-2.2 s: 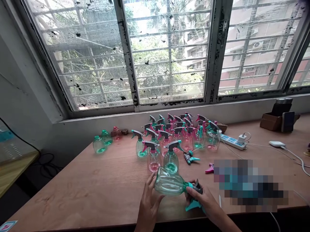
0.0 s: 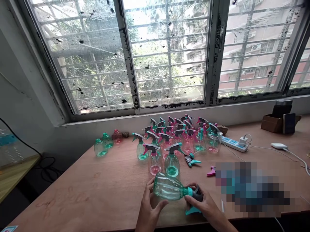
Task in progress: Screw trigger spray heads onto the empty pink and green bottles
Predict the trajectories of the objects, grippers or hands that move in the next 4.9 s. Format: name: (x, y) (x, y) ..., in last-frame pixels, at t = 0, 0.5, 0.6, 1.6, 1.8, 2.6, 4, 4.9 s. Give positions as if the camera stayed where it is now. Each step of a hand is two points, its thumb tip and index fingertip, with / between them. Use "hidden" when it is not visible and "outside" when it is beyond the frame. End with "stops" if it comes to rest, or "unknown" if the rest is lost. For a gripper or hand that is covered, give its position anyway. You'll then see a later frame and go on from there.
left hand: (166, 198)/(160, 181) (167, 198)/(160, 180) (166, 198)/(159, 180) (157, 192)/(157, 189) (160, 194)/(158, 183) (165, 196)/(158, 181) (162, 194)/(157, 178) (161, 194)/(159, 186)

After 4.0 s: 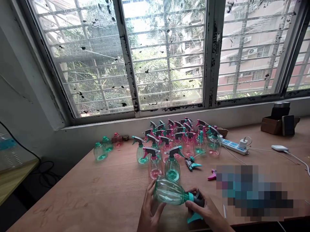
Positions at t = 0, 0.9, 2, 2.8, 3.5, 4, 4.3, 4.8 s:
left hand: (163, 199)/(158, 183) (161, 199)/(160, 191) (163, 201)/(158, 183) stops

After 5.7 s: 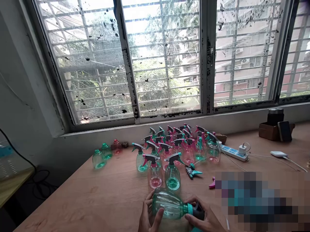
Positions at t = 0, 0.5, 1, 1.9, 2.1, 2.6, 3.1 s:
left hand: (159, 207)/(158, 200) (161, 210)/(157, 197) (163, 211)/(158, 193) (164, 212)/(159, 196) (165, 214)/(159, 196) (166, 216)/(158, 195) (166, 216)/(157, 194)
right hand: (186, 215)/(186, 207) (187, 212)/(186, 206) (187, 208)/(187, 204) (189, 205)/(188, 202) (188, 209)/(188, 205) stops

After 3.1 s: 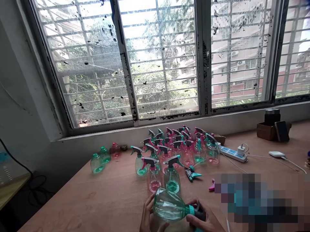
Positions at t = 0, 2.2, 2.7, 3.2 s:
right hand: (188, 215)/(188, 210) (187, 217)/(186, 210) (189, 209)/(188, 206) (188, 211)/(187, 208)

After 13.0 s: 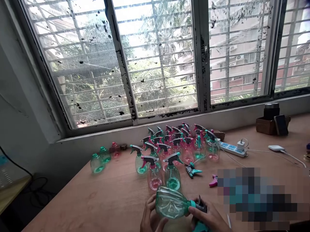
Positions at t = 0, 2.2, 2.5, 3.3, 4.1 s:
green plastic bottle: (171, 203) hidden (142, 178) stops
grey and teal trigger spray head: (200, 210) hidden (139, 163) stops
green plastic bottle: (97, 164) (97, 164) (97, 164) hidden (144, 213)
grey and teal trigger spray head: (192, 171) (192, 171) (192, 171) (192, 171) (201, 167)

